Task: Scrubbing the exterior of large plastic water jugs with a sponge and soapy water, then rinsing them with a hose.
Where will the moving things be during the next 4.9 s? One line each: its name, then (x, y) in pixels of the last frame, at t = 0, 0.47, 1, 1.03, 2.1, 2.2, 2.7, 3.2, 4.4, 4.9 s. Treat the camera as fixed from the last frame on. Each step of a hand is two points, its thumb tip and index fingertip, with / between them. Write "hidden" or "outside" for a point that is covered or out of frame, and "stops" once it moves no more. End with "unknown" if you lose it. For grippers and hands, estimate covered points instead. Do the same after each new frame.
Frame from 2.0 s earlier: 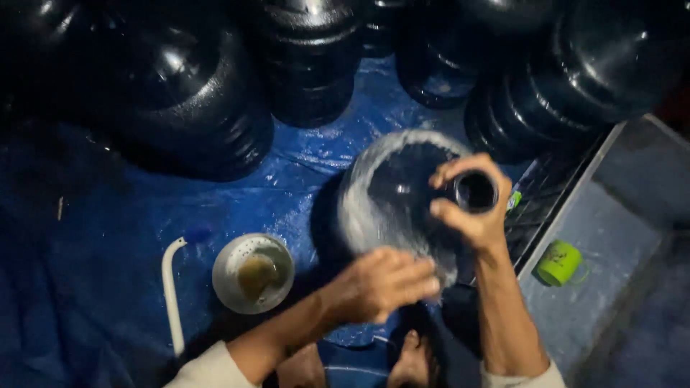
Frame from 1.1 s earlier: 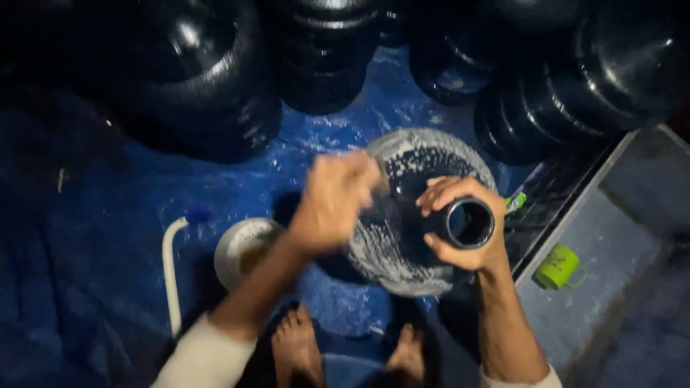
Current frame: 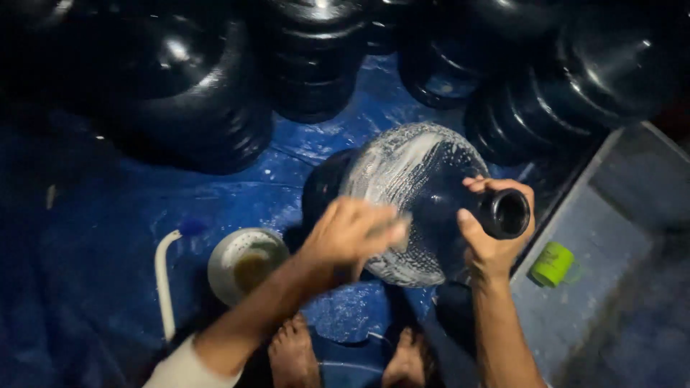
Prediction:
large dark blue plastic water jug: (401, 203) (397, 204) (416, 205) (417, 206) (426, 222) (424, 218) (426, 212) (431, 219) (453, 187) (442, 188)
dark scrubbing sponge: (399, 231) (416, 222) (397, 235) (395, 240) (401, 166) (423, 239) (430, 252) (426, 180) (422, 161) (422, 239)
left hand: (382, 232)/(410, 219) (400, 236)/(421, 216) (394, 246)/(397, 220) (396, 261)/(400, 236) (397, 194)/(400, 165) (415, 252)/(419, 229) (422, 255)/(432, 241) (418, 199)/(430, 183) (422, 196)/(435, 182) (404, 248)/(423, 231)
right hand: (450, 214)/(482, 195) (470, 209)/(495, 187) (558, 215)/(570, 192) (561, 216)/(572, 193) (568, 190)/(578, 177) (574, 181)/(582, 175) (574, 174)/(580, 168) (549, 173)/(560, 163) (476, 167)/(511, 155) (479, 198)/(508, 175)

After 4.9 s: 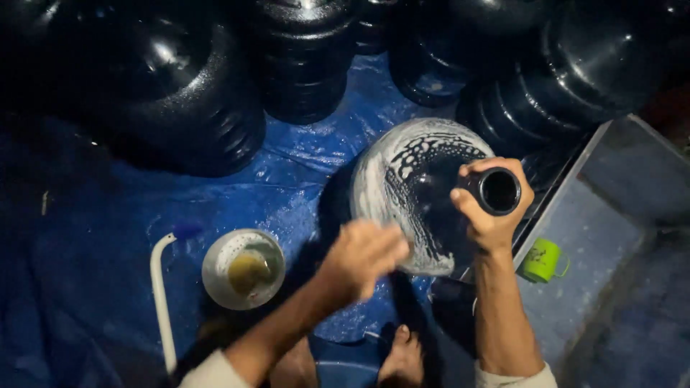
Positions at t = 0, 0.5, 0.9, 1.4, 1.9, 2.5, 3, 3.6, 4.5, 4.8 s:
large dark blue plastic water jug: (416, 196) (410, 208) (394, 209) (377, 230) (384, 226) (395, 223) (400, 218) (407, 237) (420, 203) (419, 203)
dark scrubbing sponge: (401, 246) (393, 203) (394, 253) (395, 225) (403, 237) (377, 151) (381, 191) (385, 187) (399, 144) (401, 226)
left hand: (385, 256)/(402, 238) (383, 218)/(396, 197) (383, 258)/(402, 242) (375, 239)/(398, 216) (381, 249)/(406, 233) (377, 182)/(377, 155) (384, 220)/(385, 195) (382, 217)/(387, 193) (396, 170)/(404, 148) (391, 247)/(390, 225)
right hand: (452, 203)/(476, 180) (422, 225)/(454, 209) (442, 212)/(475, 202) (426, 245)/(451, 222) (487, 237)/(501, 209) (528, 215)/(535, 192) (529, 198)/(542, 183) (528, 230)/(541, 210) (430, 226)/(454, 197) (437, 195)/(467, 175)

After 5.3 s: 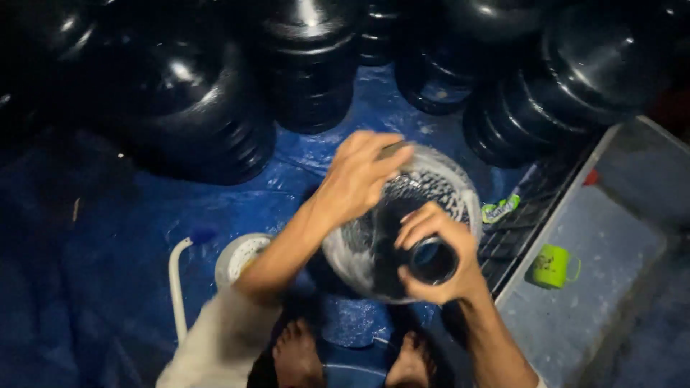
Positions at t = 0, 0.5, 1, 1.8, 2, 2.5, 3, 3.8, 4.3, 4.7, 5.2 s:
large dark blue plastic water jug: (397, 221) (388, 229) (405, 207) (382, 219) (416, 216) (429, 220) (416, 223) (416, 227) (420, 235) (415, 245) (418, 231)
dark scrubbing sponge: (395, 152) (394, 164) (389, 247) (381, 237) (268, 242) (270, 264) (305, 225) (314, 194) (387, 216) (350, 198) (288, 252)
left hand: (393, 176)/(409, 161) (391, 186)/(413, 173) (373, 244)/(388, 233) (370, 252)/(380, 237) (268, 240)/(266, 229) (273, 272)/(269, 263) (307, 243)/(301, 211) (330, 213)/(323, 190) (372, 218)/(379, 217) (355, 208)/(354, 205) (281, 252)/(280, 237)
right hand: (392, 267)/(406, 244) (394, 289)/(399, 263) (437, 241)/(459, 220) (430, 207)/(458, 184) (550, 198)/(566, 186) (587, 212)/(593, 206) (564, 238)/(569, 211) (580, 251)/(576, 224) (584, 254)/(575, 220) (578, 267)/(567, 229) (583, 245)/(578, 218)

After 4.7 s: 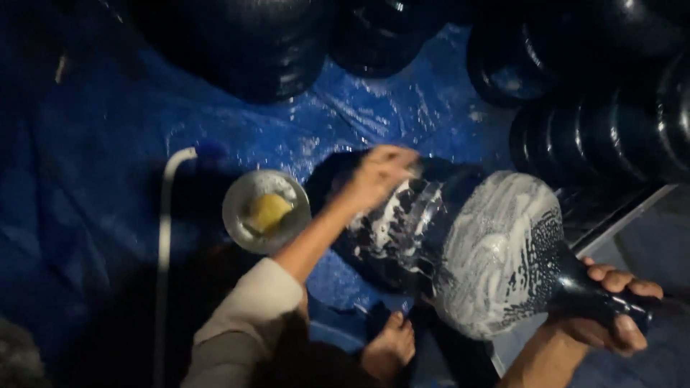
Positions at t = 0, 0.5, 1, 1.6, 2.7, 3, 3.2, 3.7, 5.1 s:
large dark blue plastic water jug: (453, 239) (457, 225) (465, 226) (474, 221) (468, 227) (462, 226) (468, 231) (461, 239) (471, 223)
dark scrubbing sponge: (405, 166) (303, 193) (275, 198) (271, 202) (399, 172) (378, 147) (438, 181) (405, 154) (443, 215)
left hand: (406, 178)/(407, 175) (296, 190)/(299, 174) (288, 202)/(280, 190) (297, 214)/(277, 196) (416, 187)/(395, 157) (414, 164)/(377, 139) (436, 191)/(431, 152) (434, 165)/(414, 137) (447, 236)/(432, 184)
right hand: (626, 327)/(638, 289) (636, 307)/(646, 280) (652, 299)/(659, 284) (634, 313)/(626, 296) (635, 313)/(629, 303) (634, 318)/(632, 306) (635, 318)/(633, 306) (621, 320)/(637, 295) (647, 303)/(645, 292)

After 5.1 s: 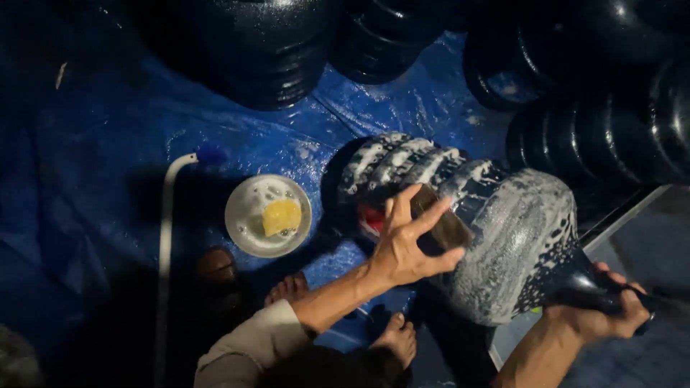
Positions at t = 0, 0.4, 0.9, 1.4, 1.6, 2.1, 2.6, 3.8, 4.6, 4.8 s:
large dark blue plastic water jug: (466, 226) (472, 229) (470, 231) (466, 248) (458, 242) (464, 230) (463, 232) (466, 227) stops
dark scrubbing sponge: (440, 219) (403, 204) (402, 186) (378, 163) (346, 171) (290, 200) (467, 208) (418, 187) (416, 206) (409, 198)
left hand: (444, 239)/(429, 188) (393, 202)/(384, 177) (419, 201)/(404, 168) (401, 175)/(381, 150) (357, 186)/(340, 166) (314, 209)/(295, 193) (470, 225)/(459, 172) (433, 203)/(409, 165) (421, 216)/(400, 177) (421, 211)/(398, 174)
right hand: (636, 301)/(633, 291) (636, 301)/(632, 291) (629, 302)/(631, 290) (617, 318)/(625, 297) (620, 312)/(636, 293) (619, 317)/(631, 301) (616, 310)/(621, 297) (620, 292)/(629, 279) (618, 300)/(621, 293) (616, 297)/(628, 289)

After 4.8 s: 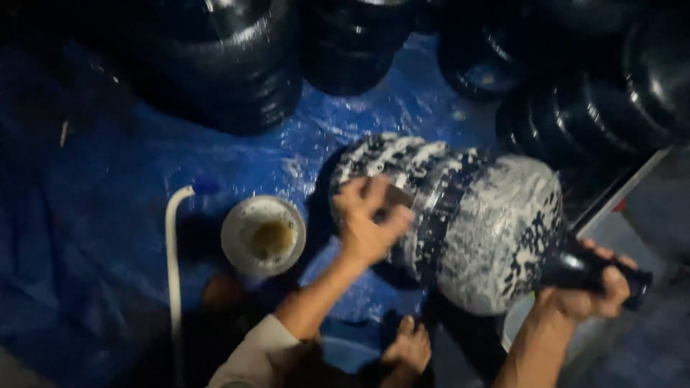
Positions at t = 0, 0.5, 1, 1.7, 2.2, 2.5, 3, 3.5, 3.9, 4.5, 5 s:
large dark blue plastic water jug: (458, 221) (454, 223) (453, 207) (454, 216) (452, 236) (453, 228) (447, 221) (452, 225) (448, 230) (455, 230) (461, 224)
dark scrubbing sponge: (390, 199) (371, 185) (416, 211) (411, 207) (339, 188) (283, 230) (277, 223) (426, 199) (435, 192) (420, 216) (348, 171)
left hand: (403, 210)/(377, 177) (392, 195)/(368, 166) (425, 243)/(409, 194) (414, 219)/(397, 176) (349, 191)/(331, 173) (304, 230)/(274, 223) (292, 228)/(262, 214) (434, 213)/(417, 171) (436, 193)/(424, 164) (427, 229)/(410, 186) (381, 183)/(355, 160)
right hand: (613, 267)/(624, 256) (604, 284)/(626, 263) (609, 266)/(620, 262) (591, 299)/(611, 269) (592, 310)/(604, 271) (615, 277)/(627, 271) (615, 284)/(626, 269) (619, 295)/(623, 278) (617, 291)/(623, 270) (632, 294)/(631, 278) (634, 295)/(633, 284)

